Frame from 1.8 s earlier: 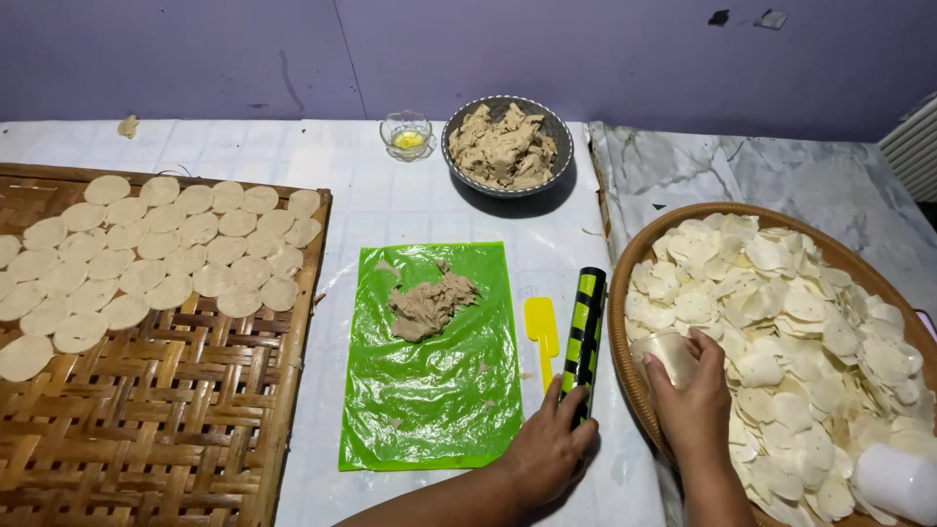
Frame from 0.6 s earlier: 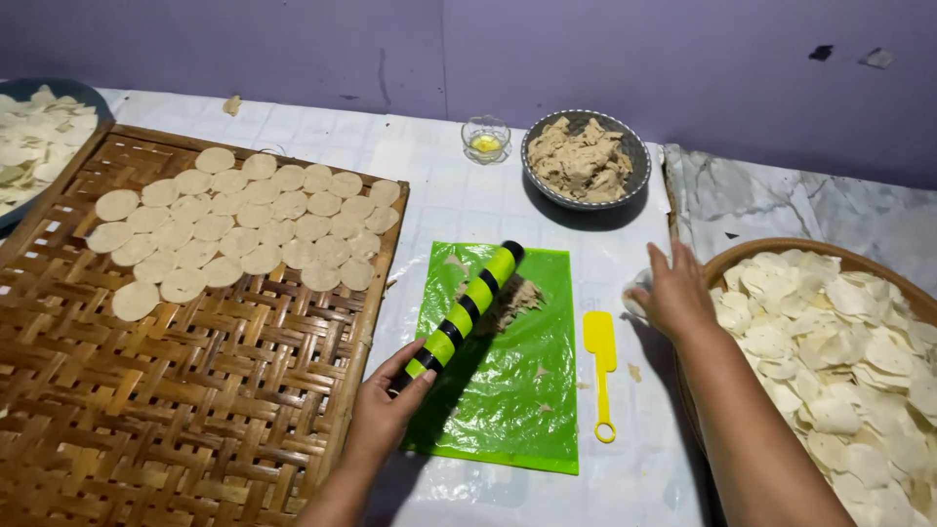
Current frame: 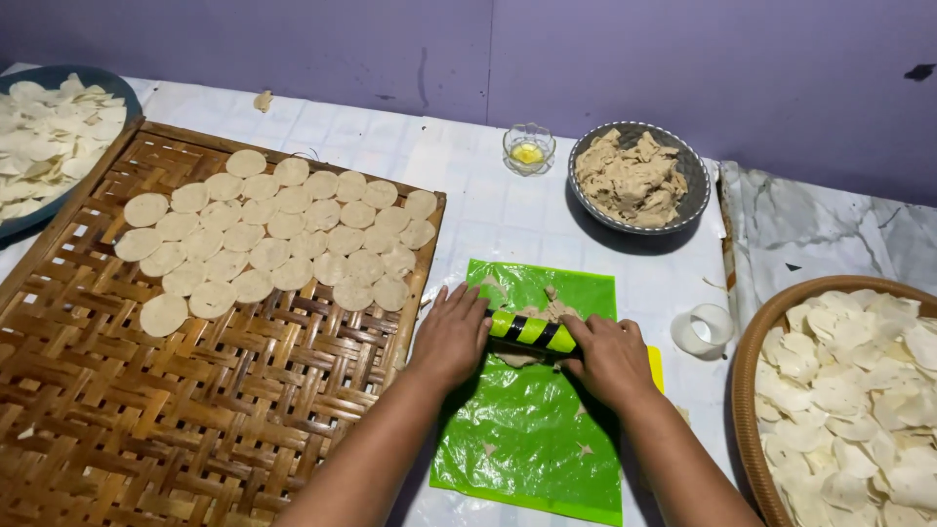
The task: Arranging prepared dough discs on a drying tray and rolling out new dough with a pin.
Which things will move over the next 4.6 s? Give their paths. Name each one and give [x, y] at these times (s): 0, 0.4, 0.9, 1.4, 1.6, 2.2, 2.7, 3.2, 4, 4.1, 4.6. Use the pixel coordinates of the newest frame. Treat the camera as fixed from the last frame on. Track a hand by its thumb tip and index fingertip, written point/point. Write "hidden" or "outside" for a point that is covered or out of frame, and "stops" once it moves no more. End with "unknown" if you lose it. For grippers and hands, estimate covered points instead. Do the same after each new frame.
green and black striped rolling pin: [533, 332] [531, 316] [532, 332] [530, 347] [532, 329] [533, 330] [536, 359] [538, 378] [530, 423] [530, 428] [538, 420]
left hand: [491, 320]/[488, 303] [494, 281]/[485, 261] [503, 350]/[489, 311] [495, 339]/[481, 306] [499, 295]/[490, 273] [490, 293]/[489, 263] [500, 329]/[483, 310] [500, 330]/[492, 295] [489, 427]/[485, 386] [481, 440]/[483, 397] [469, 422]/[495, 393]
right hand: [569, 366]/[564, 321] [558, 285]/[571, 260] [569, 360]/[562, 317] [548, 348]/[580, 312] [550, 301]/[564, 271] [554, 297]/[567, 269] [568, 333]/[588, 305] [568, 326]/[579, 298] [555, 425]/[561, 381] [559, 440]/[561, 395] [587, 450]/[573, 400]

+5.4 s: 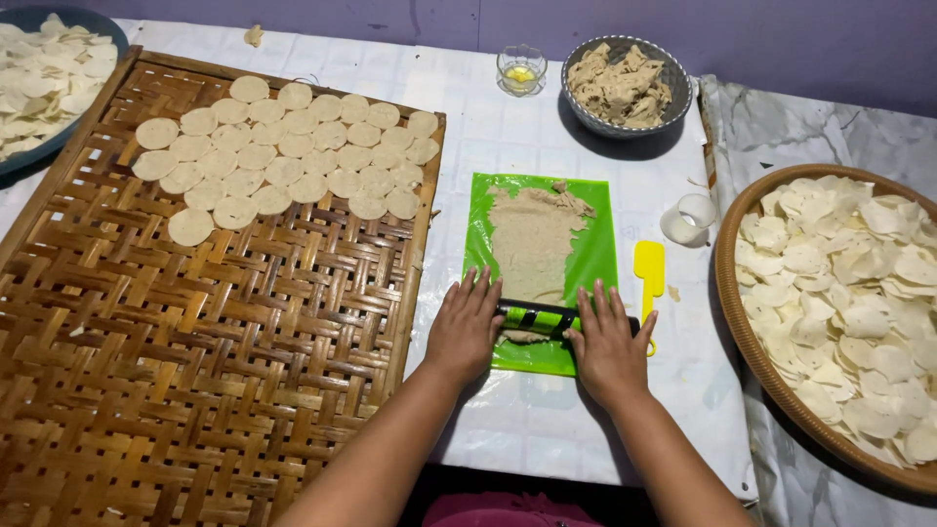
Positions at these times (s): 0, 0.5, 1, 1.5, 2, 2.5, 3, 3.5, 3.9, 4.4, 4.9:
green and black striped rolling pin: [545, 319] [537, 338] [523, 340] [533, 321] [525, 369] [532, 327] [531, 285] [529, 291] [530, 323] [537, 356] [540, 296]
left hand: [504, 316]/[500, 281] [486, 334]/[496, 316] [474, 340]/[489, 314] [495, 287]/[482, 262] [464, 368]/[482, 338] [494, 319]/[481, 282] [496, 229]/[485, 205] [489, 254]/[484, 225] [495, 330]/[486, 291] [480, 364]/[482, 336] [485, 297]/[480, 259]
right hand: [568, 326]/[579, 290] [581, 363]/[578, 328] [563, 367]/[558, 324] [555, 296]/[565, 266] [566, 398]/[563, 352] [551, 335]/[567, 292] [551, 237]/[570, 213] [552, 256]/[560, 232] [555, 328]/[570, 289] [586, 393]/[578, 345] [568, 324]/[585, 279]

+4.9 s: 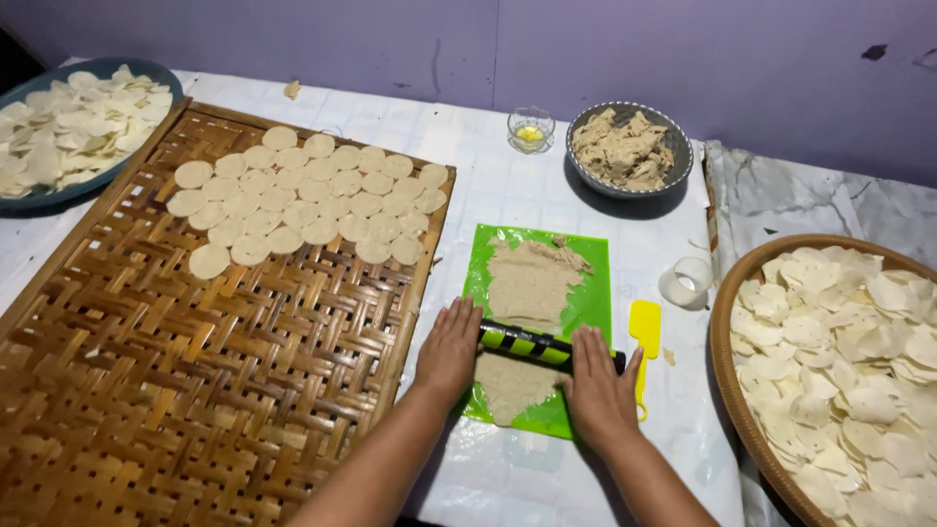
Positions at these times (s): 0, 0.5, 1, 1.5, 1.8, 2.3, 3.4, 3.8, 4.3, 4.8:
green and black striped rolling pin: [533, 347] [534, 303] [537, 297] [537, 261] [535, 252] [537, 236] [527, 261] stops
left hand: [478, 344]/[476, 306] [502, 256]/[492, 235] [494, 292]/[484, 259] [505, 215]/[493, 201] [501, 251]/[493, 223] [506, 205]/[496, 199] [481, 238]/[486, 221] [471, 239]/[482, 224] [468, 224]/[480, 212] [512, 261]/[502, 234]
right hand: [560, 377]/[579, 333] [558, 277]/[575, 254] [538, 322]/[558, 281] [546, 230]/[561, 215] [539, 267]/[557, 238] [537, 222]/[558, 207] [515, 293]/[500, 268] [518, 332]/[498, 295] [516, 331]/[499, 307] [532, 271]/[556, 239]

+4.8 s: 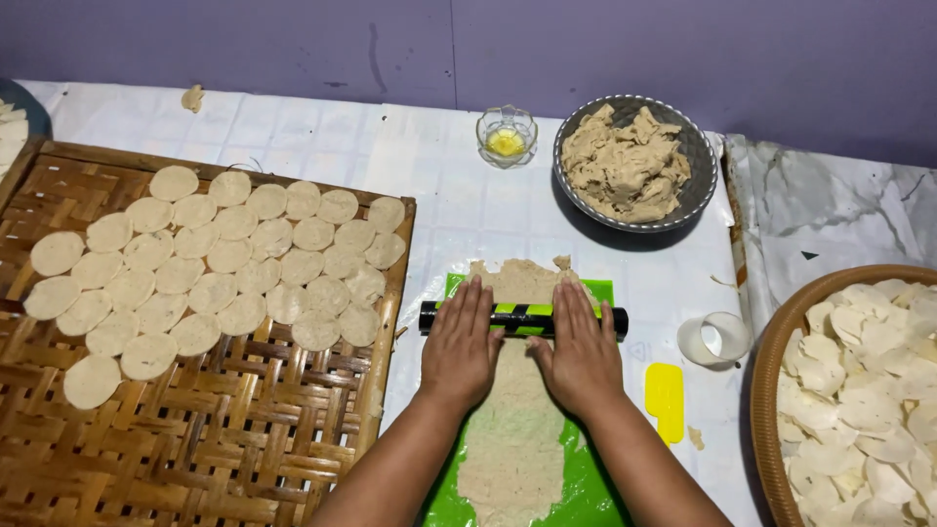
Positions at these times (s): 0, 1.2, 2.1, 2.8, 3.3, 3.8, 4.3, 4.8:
green and black striped rolling pin: [524, 319] [527, 304] [551, 305] [541, 262] [526, 244] [523, 329] [522, 283] [523, 322]
left hand: [504, 329]/[489, 289] [478, 276]/[482, 253] [512, 299]/[498, 260] [504, 221]/[486, 207] [456, 186]/[442, 157] [482, 298]/[470, 268] [478, 211]/[460, 187] [484, 281]/[460, 245]
right hand: [529, 337]/[557, 290] [577, 327]/[570, 287] [558, 333]/[582, 294] [552, 255]/[573, 238] [580, 286]/[581, 246] [531, 323]/[549, 284] [530, 238]/[545, 197] [525, 317]/[557, 264]

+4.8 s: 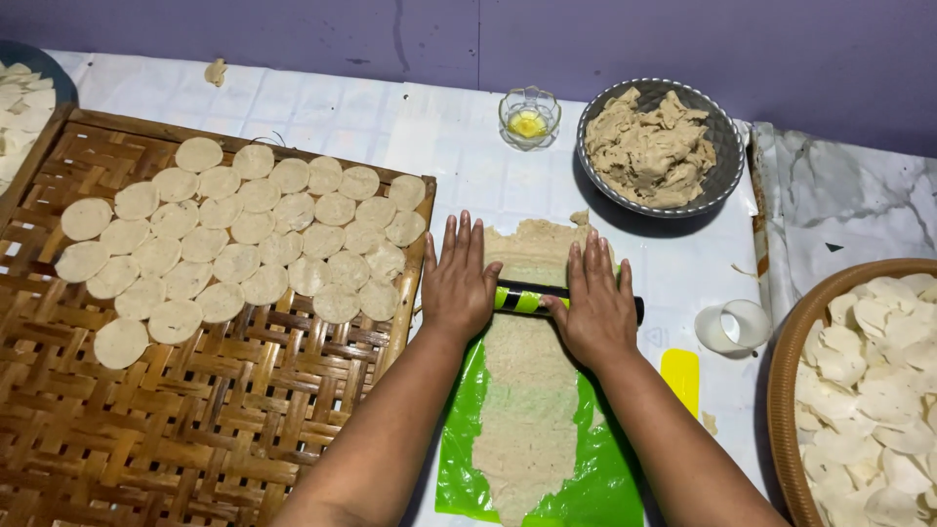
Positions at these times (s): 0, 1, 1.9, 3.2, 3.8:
green and black striped rolling pin: [539, 302] [528, 342] [533, 385] [526, 485] [525, 496]
left hand: [502, 259]/[479, 224] [476, 297]/[464, 261] [490, 326]/[476, 284] [468, 460]/[459, 406] [468, 442]/[462, 387]
right hand: [541, 297]/[575, 246] [553, 299]/[573, 264] [564, 328]/[584, 294] [557, 469]/[574, 414] [568, 449]/[574, 402]

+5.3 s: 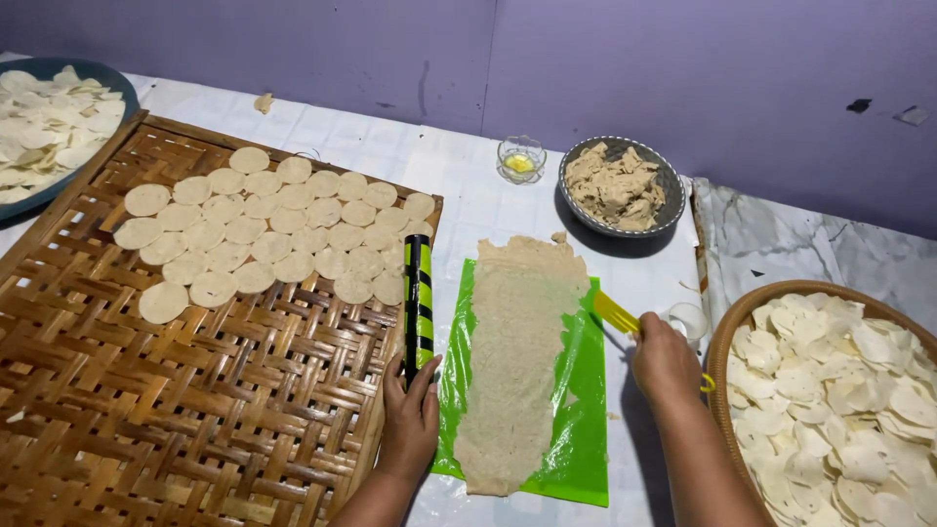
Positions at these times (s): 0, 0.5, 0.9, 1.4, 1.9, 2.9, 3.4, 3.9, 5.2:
yellow plastic spatula: [638, 331] [600, 265] [522, 255] [534, 259] [569, 263] [630, 271] [590, 245] [574, 206] [621, 328]
ragged strip of beige dough: [530, 255] [530, 255] [530, 255] [530, 255] [530, 255] [530, 255] [523, 248] [514, 213] [585, 422]
right hand: [642, 333]/[642, 337] [599, 269]/[596, 270] [511, 263]/[516, 258] [530, 263]/[526, 266] [566, 269]/[558, 269] [622, 267]/[634, 271] [566, 249]/[598, 262] [557, 208]/[580, 229] [619, 337]/[618, 335]

